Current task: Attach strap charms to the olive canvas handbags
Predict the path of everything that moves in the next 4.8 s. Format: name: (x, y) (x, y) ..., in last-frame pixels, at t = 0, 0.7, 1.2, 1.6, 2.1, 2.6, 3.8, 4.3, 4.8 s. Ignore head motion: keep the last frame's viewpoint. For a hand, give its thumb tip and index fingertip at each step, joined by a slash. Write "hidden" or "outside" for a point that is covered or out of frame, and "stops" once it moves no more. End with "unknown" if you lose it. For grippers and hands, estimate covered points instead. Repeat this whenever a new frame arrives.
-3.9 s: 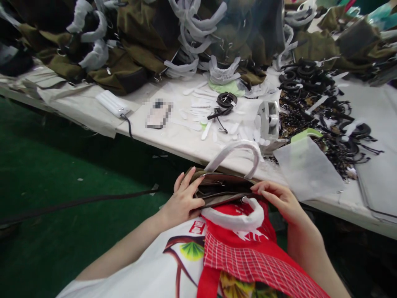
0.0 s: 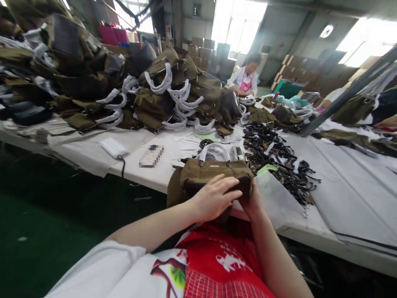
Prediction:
olive canvas handbag with white-wrapped handles: (216, 178) (204, 197) (201, 212) (201, 207) (195, 213) (199, 216) (199, 216) (200, 216) (204, 220)
left hand: (232, 202)/(241, 195) (180, 185)/(168, 174) (177, 206)/(167, 197) (171, 179)/(172, 180) (187, 198)/(188, 199) (193, 200)/(194, 196) (195, 202)/(196, 197) (190, 201)/(193, 200) (188, 163)/(185, 162)
right hand: (250, 179)/(239, 178) (233, 206)/(232, 196) (231, 218)/(234, 207) (246, 186)/(242, 182) (206, 200)/(204, 202) (189, 224)/(186, 235) (202, 209)/(206, 217) (193, 221)/(192, 224) (191, 219)/(189, 223)

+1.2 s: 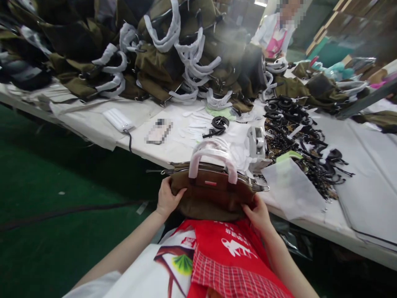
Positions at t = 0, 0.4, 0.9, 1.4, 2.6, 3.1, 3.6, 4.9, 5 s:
olive canvas handbag with white-wrapped handles: (210, 195) (211, 193) (204, 198) (208, 201) (207, 201) (209, 201) (213, 205) (208, 201) (209, 201)
left hand: (185, 186)/(174, 177) (179, 160)/(179, 160) (196, 181)/(196, 182) (202, 184)/(203, 179) (204, 187)/(205, 181) (199, 185)/(202, 184) (198, 143)/(194, 141) (194, 191)/(194, 196) (196, 192)/(194, 198)
right hand: (241, 204)/(245, 194) (267, 177)/(261, 171) (218, 188)/(214, 189) (197, 208)/(193, 218) (211, 194)/(214, 201) (201, 205)/(199, 207) (199, 202)/(197, 206) (203, 203)/(201, 195) (204, 203)/(202, 196)

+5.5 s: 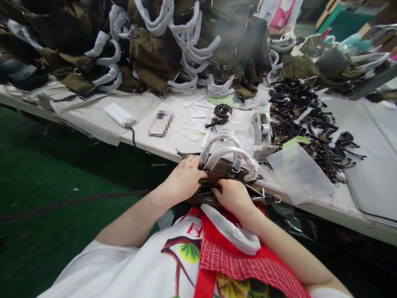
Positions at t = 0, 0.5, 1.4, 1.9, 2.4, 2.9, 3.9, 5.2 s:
olive canvas handbag with white-wrapped handles: (217, 189) (215, 194) (215, 191) (215, 190) (217, 189) (215, 190) (212, 191) (218, 200)
left hand: (201, 181)/(206, 178) (200, 184)/(202, 187) (200, 179)/(199, 182) (200, 179)/(198, 182) (202, 178)/(203, 181) (200, 181)/(195, 185) (195, 183)/(211, 183) (202, 191)/(204, 193)
right hand: (214, 188)/(217, 189) (210, 189)/(206, 194) (209, 188)/(208, 194) (208, 188)/(207, 195) (209, 188)/(208, 195) (208, 188)/(207, 195) (201, 190)/(201, 193) (219, 176)/(216, 168)

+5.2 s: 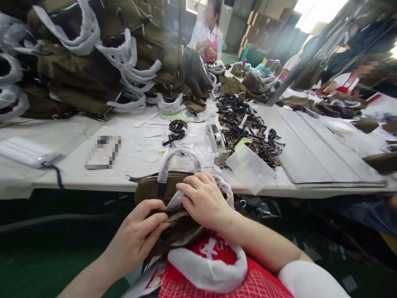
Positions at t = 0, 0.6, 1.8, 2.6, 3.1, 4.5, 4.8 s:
olive canvas handbag with white-wrapped handles: (183, 225) (193, 209) (192, 210) (191, 211) (198, 215) (186, 215) (185, 216)
left hand: (163, 222)/(168, 222) (187, 186)/(189, 188) (186, 189)/(189, 191) (186, 192)/(188, 193) (192, 200)/(194, 201) (190, 195)/(192, 196) (189, 197)/(190, 197)
right hand: (179, 198)/(175, 190) (221, 174)/(219, 173) (256, 155)/(256, 152) (276, 145)/(275, 144) (203, 189)/(199, 191) (247, 130)/(247, 120) (190, 195)/(184, 194)

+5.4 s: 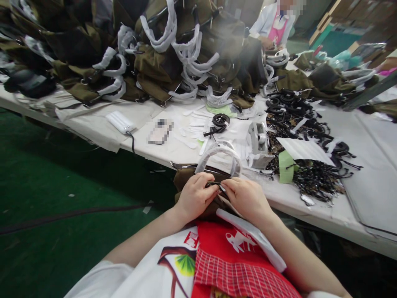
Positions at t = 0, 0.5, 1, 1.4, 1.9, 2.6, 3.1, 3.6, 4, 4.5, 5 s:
olive canvas handbag with white-wrapped handles: (212, 203) (211, 200) (210, 200) (205, 201) (204, 202) (207, 203) (209, 204) (205, 204) (206, 202) (212, 202) (212, 203)
coiled black strap: (220, 123) (220, 123) (220, 123) (220, 123) (220, 123) (220, 123) (221, 120) (209, 149) (208, 148) (204, 152) (203, 153)
left hand: (218, 191)/(219, 188) (213, 180)/(214, 188) (213, 182)/(214, 188) (209, 187)/(214, 188) (208, 178)/(213, 173) (204, 134)/(205, 133) (211, 124)/(209, 123) (201, 180)/(206, 177) (204, 183)/(208, 175) (218, 179)/(222, 171) (219, 183)/(220, 186)
right hand: (224, 185)/(223, 189) (224, 194)/(224, 205) (219, 194)/(221, 204) (217, 190)/(218, 200) (215, 189)/(210, 191) (216, 185)/(212, 191) (219, 188)/(212, 185) (213, 188)/(212, 200) (210, 187)/(209, 196) (225, 186)/(224, 184) (228, 187)/(222, 179)

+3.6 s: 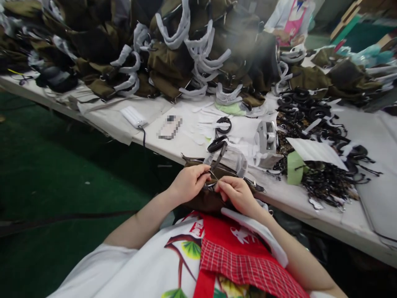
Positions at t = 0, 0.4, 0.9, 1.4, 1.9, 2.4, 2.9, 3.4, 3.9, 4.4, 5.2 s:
coiled black strap: (217, 145) (216, 145) (212, 148) (211, 149) (211, 148) (211, 149) (212, 148) (211, 148) (212, 147) (212, 147) (230, 181)
left hand: (208, 174)/(213, 172) (211, 178)/(215, 171) (225, 173)/(229, 167) (226, 178)/(227, 181) (227, 181)/(228, 186) (228, 186)/(227, 190) (228, 186)/(226, 191) (227, 186)/(227, 190) (230, 185)/(228, 191) (215, 144)/(213, 150) (235, 190)/(225, 198)
right hand: (219, 183)/(217, 193) (217, 181)/(215, 190) (231, 181)/(230, 180) (234, 182)/(228, 174) (231, 189)/(226, 178) (232, 193)/(225, 171) (232, 193)/(224, 173) (231, 192)/(223, 171) (230, 193)/(225, 168) (231, 191)/(233, 186) (220, 218)/(217, 217)

